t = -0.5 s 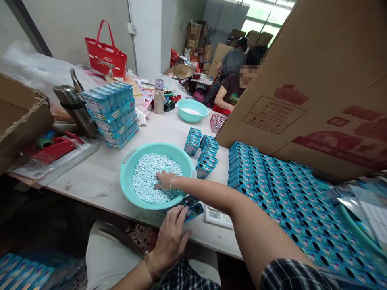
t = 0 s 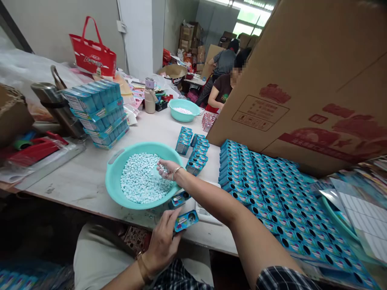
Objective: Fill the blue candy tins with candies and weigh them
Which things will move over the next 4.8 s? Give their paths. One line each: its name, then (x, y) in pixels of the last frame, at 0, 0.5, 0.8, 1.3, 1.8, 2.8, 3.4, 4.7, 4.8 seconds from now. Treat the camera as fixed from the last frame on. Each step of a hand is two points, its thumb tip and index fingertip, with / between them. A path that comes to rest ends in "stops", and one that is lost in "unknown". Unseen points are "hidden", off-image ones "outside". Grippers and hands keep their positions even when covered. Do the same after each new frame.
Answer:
blue candy tin: (186, 221) (217, 189) (218, 188) (218, 188) (220, 188) stops
handful of pale blue candies: (163, 169) (206, 144) (252, 175) (262, 209) (248, 192) (267, 198) (246, 182) (273, 213) (272, 214)
left hand: (179, 225)/(183, 207) (214, 193)/(218, 182) (199, 188)/(191, 167) (210, 192)/(208, 174) (221, 194)/(221, 176) (207, 187)/(202, 171) (207, 199)/(208, 185) (211, 189)/(211, 181) (214, 187)/(214, 181)
right hand: (158, 160)/(159, 165) (203, 132)/(205, 137) (255, 164)/(255, 168) (263, 197)/(266, 200) (254, 182)/(252, 185) (269, 188)/(272, 192) (248, 173)/(246, 178) (276, 204)/(277, 210) (273, 204)/(274, 210)

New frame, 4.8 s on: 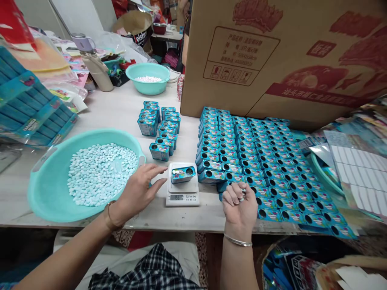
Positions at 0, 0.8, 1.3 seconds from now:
handful of pale blue candies: (241, 195) (225, 189) (212, 209)
left hand: (166, 179)/(169, 170) (174, 170)/(178, 175) (191, 191)/(196, 187)
right hand: (243, 183)/(244, 190) (227, 178)/(227, 184) (213, 199)/(216, 201)

